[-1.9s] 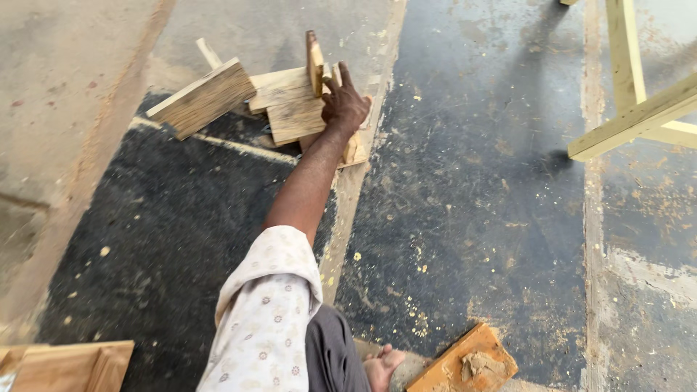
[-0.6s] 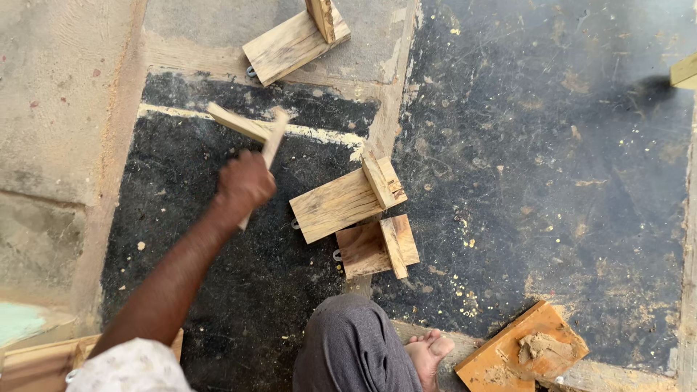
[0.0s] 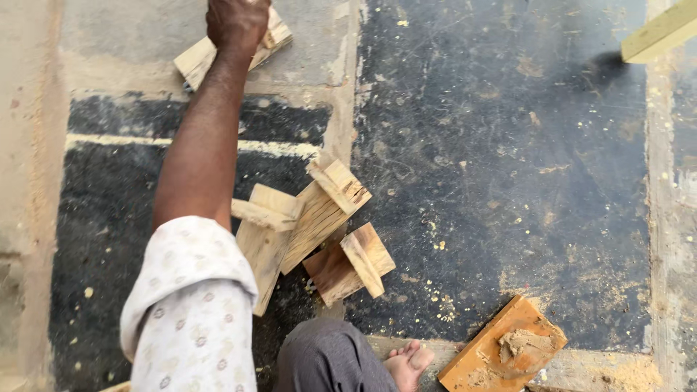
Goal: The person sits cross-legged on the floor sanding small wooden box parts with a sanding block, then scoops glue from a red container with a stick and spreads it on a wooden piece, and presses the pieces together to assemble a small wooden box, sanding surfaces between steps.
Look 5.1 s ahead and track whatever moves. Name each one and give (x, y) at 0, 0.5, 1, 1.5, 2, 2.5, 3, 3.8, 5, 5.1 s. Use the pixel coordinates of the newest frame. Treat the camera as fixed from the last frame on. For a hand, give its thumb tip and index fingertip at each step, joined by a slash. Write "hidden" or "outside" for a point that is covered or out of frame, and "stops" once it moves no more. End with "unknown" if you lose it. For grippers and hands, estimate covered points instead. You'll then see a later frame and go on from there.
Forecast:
pale wooden shelf bracket with cracked end: (317, 213) (317, 213) (312, 204) (483, 265) (460, 260) stops
pale wooden bracket with reddish-edged shelf: (248, 46) (372, 95) (402, 167) stops
flat metal putty scraper: hidden outside (539, 381) outside (543, 324) (525, 331) (523, 323) (537, 310) (561, 299) (552, 283)
left hand: outside (365, 100)/(356, 72) (291, 149)/(289, 149) (486, 220)/(476, 217) (474, 282)/(469, 271) (464, 367)/(462, 307) (474, 369)/(470, 308) (481, 365)/(476, 306) stops
right hand: (414, 331)/(413, 332) (509, 378)/(512, 357) (559, 388)/(555, 357) outside/(600, 373) (549, 338)/(540, 319) (535, 344)/(518, 327) (532, 337)/(505, 325) (556, 318)/(539, 310) (587, 318)/(564, 298) (568, 293)/(546, 277)

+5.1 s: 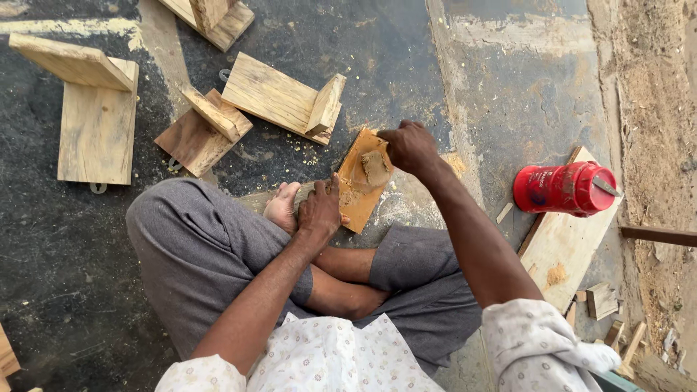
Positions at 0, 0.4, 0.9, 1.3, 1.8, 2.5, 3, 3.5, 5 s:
pale wooden shelf bracket with cracked end: (283, 99) (283, 99) (283, 99) (283, 99) (283, 99) (286, 139) (290, 150) (288, 150) (289, 144)
flat metal putty scraper: (381, 139) (382, 165) (372, 169) (376, 183) (412, 184) (369, 186) (364, 192) (333, 194) (336, 195)
left hand: (347, 221)/(334, 173) (346, 216)/(334, 170) (345, 212)/(331, 163) (342, 214)/(329, 168) (309, 90)/(278, 55) (337, 145)/(333, 128) (349, 157)/(342, 138) (358, 149)/(346, 152) (365, 142)/(353, 147)
right hand: (391, 143)/(377, 137) (397, 175)/(380, 169) (380, 171)/(375, 173) (383, 195)/(374, 193) (421, 183)/(422, 172) (376, 196)/(368, 184) (378, 201)/(361, 195) (323, 210)/(327, 200) (336, 213)/(332, 196)

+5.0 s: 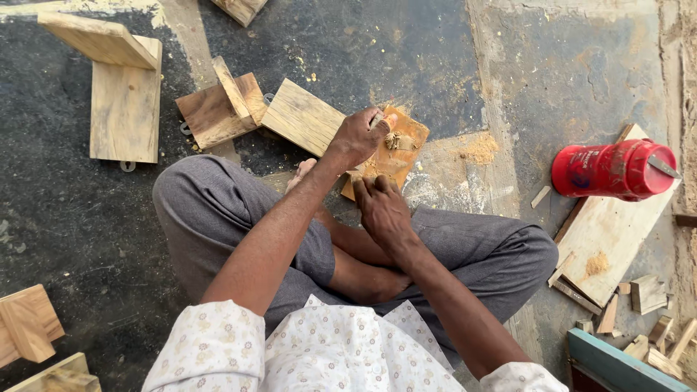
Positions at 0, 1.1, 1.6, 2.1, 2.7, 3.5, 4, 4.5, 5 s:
flat metal putty scraper: (360, 177) (359, 166) (361, 163) (386, 170) (383, 168) (359, 168) (364, 158) (377, 172) (350, 191)
left hand: (392, 120)/(379, 127) (393, 117)/(379, 122) (393, 114)/(379, 121) (395, 111)/(377, 108) (392, 113)/(376, 113) (394, 115)/(380, 101) (390, 115)/(377, 100) (393, 110)/(378, 105) (393, 111)/(377, 109)
right hand: (360, 196)/(356, 178) (356, 184)/(358, 183) (364, 176)/(347, 171) (392, 171)/(374, 171) (387, 175)/(380, 168) (359, 178)/(355, 168) (370, 168)/(351, 165) (388, 178)/(372, 175) (356, 174)/(362, 170)

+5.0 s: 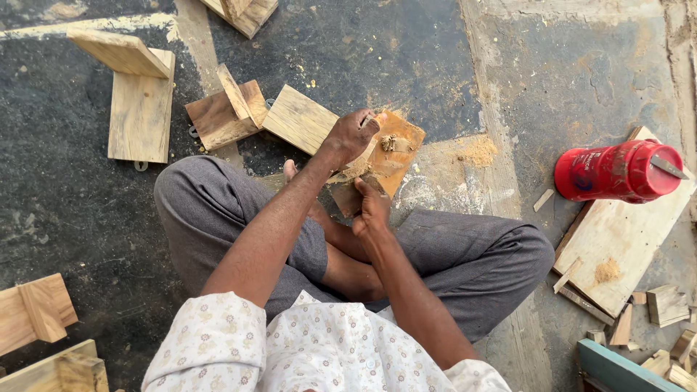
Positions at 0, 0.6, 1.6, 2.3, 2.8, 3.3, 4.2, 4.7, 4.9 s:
flat metal putty scraper: (351, 194) (401, 180) (363, 162) (368, 160) (386, 162) (364, 161) (375, 156) (380, 161) (365, 165)
right hand: (357, 177)/(363, 173) (401, 175)/(405, 164) (362, 181)/(351, 177) (369, 182)/(356, 179) (391, 166)/(382, 157) (371, 175)/(353, 169) (371, 159)/(373, 168) (382, 166)/(373, 163) (377, 170)/(358, 168)

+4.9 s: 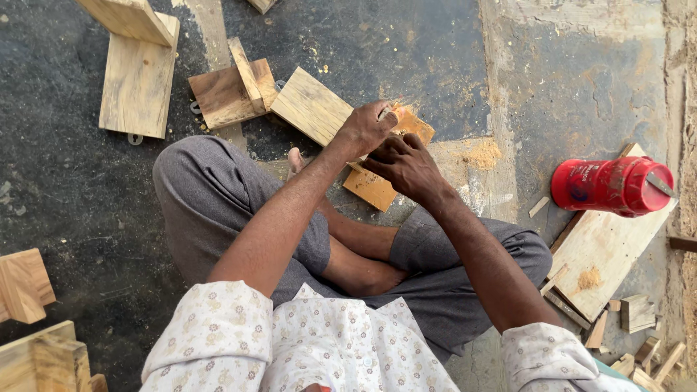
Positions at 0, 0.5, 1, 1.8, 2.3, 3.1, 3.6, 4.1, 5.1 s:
pale wooden shelf bracket with cracked end: (318, 111) (317, 111) (317, 111) (345, 127) (364, 142) (365, 149) (359, 150) (359, 151) (321, 123)
flat metal putty scraper: (370, 160) (362, 161) (400, 175) (420, 185) (421, 192) (418, 186) (395, 194) (403, 176) (410, 197)
left hand: (397, 117)/(386, 115) (397, 115)/(388, 109) (398, 115)/(385, 103) (367, 110)/(374, 108) (353, 126)/(367, 110) (351, 146)/(363, 125) (341, 146)/(352, 125) (344, 147)/(351, 126) (373, 143)/(377, 135)
right hand: (382, 166)/(364, 163) (365, 172)/(352, 166) (406, 183)/(393, 171) (421, 182)/(422, 173) (420, 198)/(424, 181) (415, 197)/(416, 180) (399, 198)/(397, 177) (405, 182)/(402, 165) (414, 211)/(403, 192)

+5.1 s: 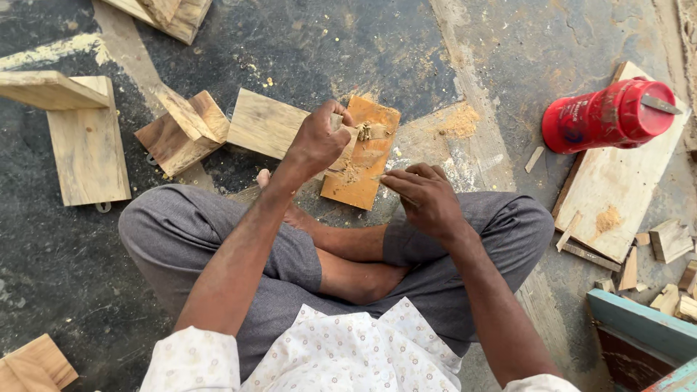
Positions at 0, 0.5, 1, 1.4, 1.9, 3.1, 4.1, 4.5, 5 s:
pale wooden shelf bracket with cracked end: (281, 130) (277, 133) (308, 147) (288, 181) (282, 185) (289, 169) (314, 162) (313, 167) (323, 175)
flat metal putty scraper: (392, 182) (366, 168) (427, 185) (370, 206) (360, 191) (384, 171) (337, 191) (329, 179) (347, 232)
left hand: (340, 135)/(343, 125) (346, 141)/(345, 131) (291, 124)/(300, 108) (253, 193)/(249, 168) (226, 205)/(250, 160) (248, 152)/(290, 137) (297, 155)/(317, 151) (295, 158)/(315, 151) (304, 161)/(319, 159)
right hand: (401, 195)/(382, 179) (367, 198)/(350, 192) (435, 185)/(440, 171) (385, 202)/(371, 179) (377, 184)/(364, 158) (400, 197)/(362, 197) (364, 234)/(331, 228) (352, 221)/(318, 213) (353, 248)/(328, 232)

